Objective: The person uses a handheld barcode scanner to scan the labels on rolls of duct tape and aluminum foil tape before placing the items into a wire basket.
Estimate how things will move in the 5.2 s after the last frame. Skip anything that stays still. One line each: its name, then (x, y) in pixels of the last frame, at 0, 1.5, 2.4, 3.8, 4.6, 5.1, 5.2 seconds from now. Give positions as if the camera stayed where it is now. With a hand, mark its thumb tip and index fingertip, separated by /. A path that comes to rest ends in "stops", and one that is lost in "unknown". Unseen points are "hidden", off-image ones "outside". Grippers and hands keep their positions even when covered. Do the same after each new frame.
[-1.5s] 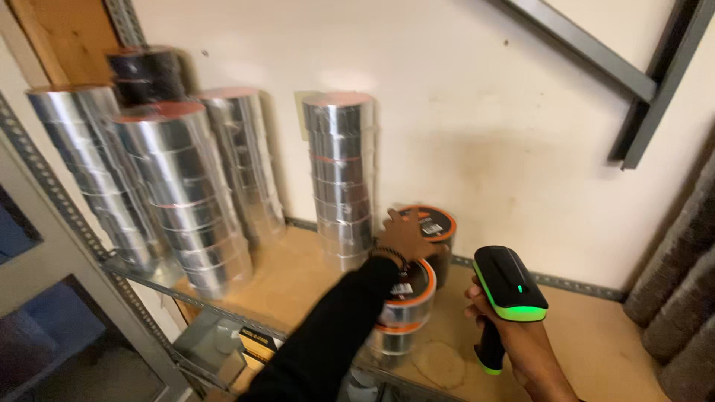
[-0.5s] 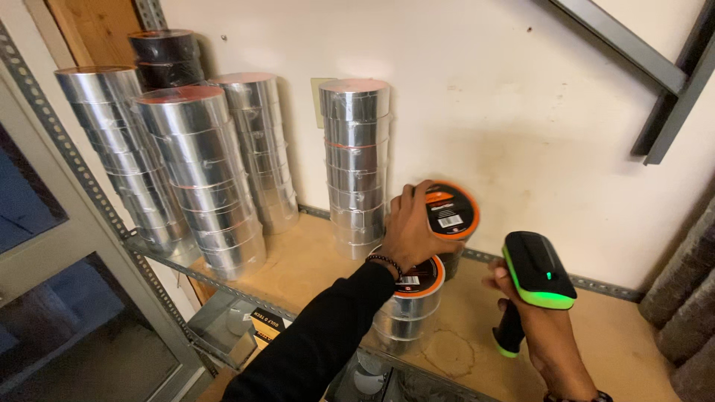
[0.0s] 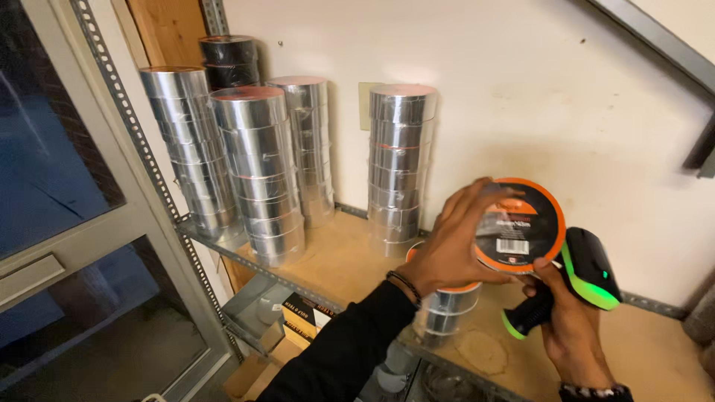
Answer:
black and green handheld barcode scanner: (581, 275) (458, 287) (277, 376) outside outside (281, 349) (309, 331)
black duct tape roll with orange-rimmed label: (517, 226) (350, 228) (212, 390) outside stops
left hand: (515, 280)/(512, 195) (312, 207)/(317, 221) (166, 388)/outside outside outside (213, 363)/(219, 361) (244, 338)/(250, 336)
right hand: (537, 258)/(552, 247) (435, 319)/(417, 285) (252, 398)/(262, 396) outside outside (249, 375)/(252, 365) (277, 351)/(273, 346)

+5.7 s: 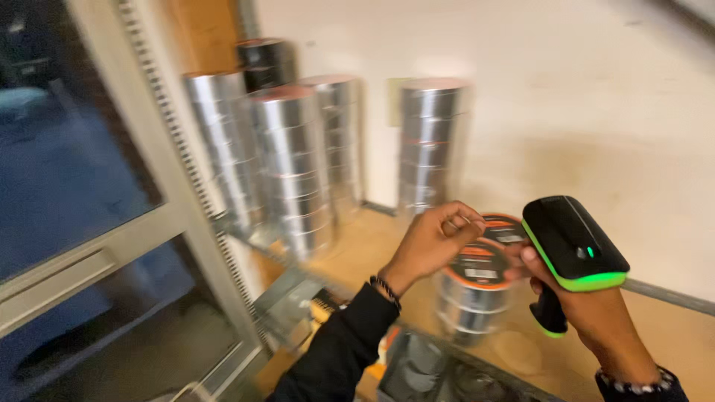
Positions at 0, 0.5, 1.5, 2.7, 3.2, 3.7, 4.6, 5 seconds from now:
black and green handheld barcode scanner: (570, 250) (670, 247) (648, 257) (564, 276) (556, 270) (427, 266) outside outside
black duct tape roll with orange-rimmed label: (502, 231) (514, 232) (581, 216) (427, 212) (416, 214) (355, 241) outside outside
left hand: (481, 226)/(482, 229) (539, 246)/(509, 218) (586, 266)/(599, 177) (404, 176)/(400, 187) (387, 187)/(389, 194) (316, 220)/(325, 226) outside outside
right hand: (524, 250)/(517, 235) (622, 241)/(616, 237) (603, 244)/(617, 233) (564, 272)/(558, 257) (527, 285)/(516, 254) (392, 281)/(396, 266) outside outside

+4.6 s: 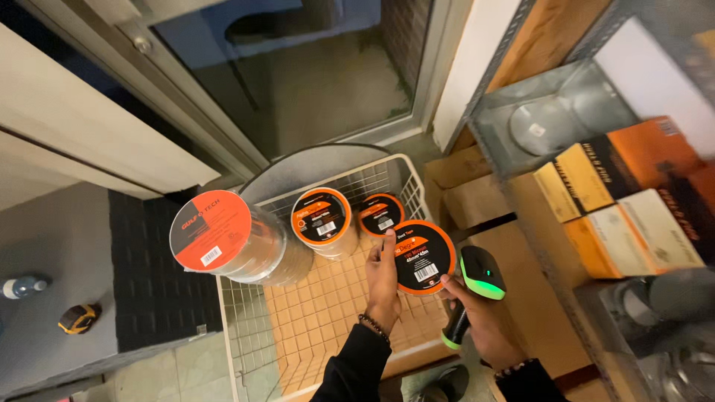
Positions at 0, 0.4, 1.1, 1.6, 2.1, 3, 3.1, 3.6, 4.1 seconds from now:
black and green handheld barcode scanner: (478, 279) (437, 262) (422, 241) (430, 235) (484, 250) hidden hidden hidden hidden
black duct tape roll with orange-rimmed label: (420, 258) (393, 235) (379, 213) (379, 213) (388, 205) stops
left hand: (392, 231)/(392, 250) (389, 250)/(372, 242) (380, 222)/(362, 224) (378, 224)/(364, 227) (414, 242)/(415, 242) unknown
right hand: (445, 278)/(442, 276) (409, 256)/(417, 251) (400, 247)/(410, 249) (404, 240)/(417, 234) (451, 253)/(460, 247) unknown

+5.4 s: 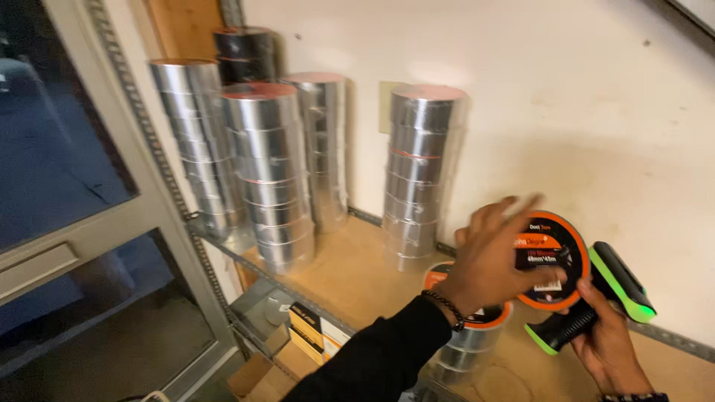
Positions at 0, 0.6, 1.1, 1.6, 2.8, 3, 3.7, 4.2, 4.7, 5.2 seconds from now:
black and green handheld barcode scanner: (612, 288) (544, 240) (514, 312) (496, 307) outside outside outside outside (195, 401) (312, 319)
black duct tape roll with orange-rimmed label: (545, 260) (422, 280) (358, 275) (344, 278) outside outside outside outside outside outside
left hand: (561, 278)/(535, 198) (396, 223)/(394, 237) (340, 231)/(341, 245) (325, 235)/(324, 251) outside outside outside outside outside (262, 313)/(265, 307)
right hand: (575, 282)/(575, 270) (494, 256)/(502, 235) (556, 358)/(537, 371) (506, 365)/(475, 339) outside outside outside outside outside (285, 343)/(287, 330)

